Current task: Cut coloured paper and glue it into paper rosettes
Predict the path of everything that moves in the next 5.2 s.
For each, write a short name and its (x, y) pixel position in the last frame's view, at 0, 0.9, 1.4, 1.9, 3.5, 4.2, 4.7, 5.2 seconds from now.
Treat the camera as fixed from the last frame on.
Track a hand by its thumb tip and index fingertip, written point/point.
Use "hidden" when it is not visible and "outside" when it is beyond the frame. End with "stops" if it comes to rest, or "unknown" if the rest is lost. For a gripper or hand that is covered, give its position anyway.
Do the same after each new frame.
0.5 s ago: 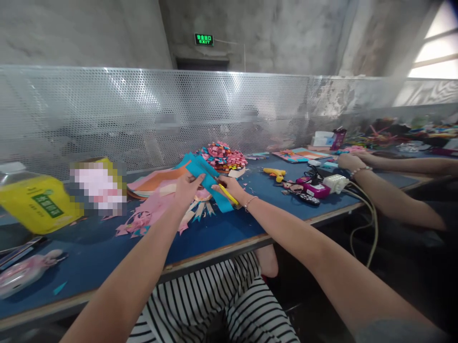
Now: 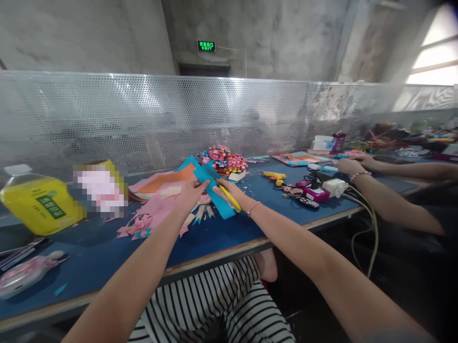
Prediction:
yellow-handled scissors: (226, 193) (226, 194) (226, 191) (230, 187) (246, 172) (236, 179) stops
wide blue paper piece: (214, 191) (215, 193) (213, 188) (217, 188) hidden (157, 200) (159, 196) (159, 196)
narrow blue paper strip: hidden hidden hidden hidden hidden (236, 190) (220, 193) (205, 173)
left hand: (213, 181)/(210, 182) (214, 181)/(210, 182) (220, 188)/(213, 191) (221, 192)/(208, 195) unknown
right hand: (213, 189)/(216, 190) (212, 188)/(216, 190) (216, 185)/(220, 188) (219, 180)/(221, 184) (240, 165)/(238, 172) (235, 182)/(236, 176) (216, 187)/(222, 177) (222, 180)/(227, 173)

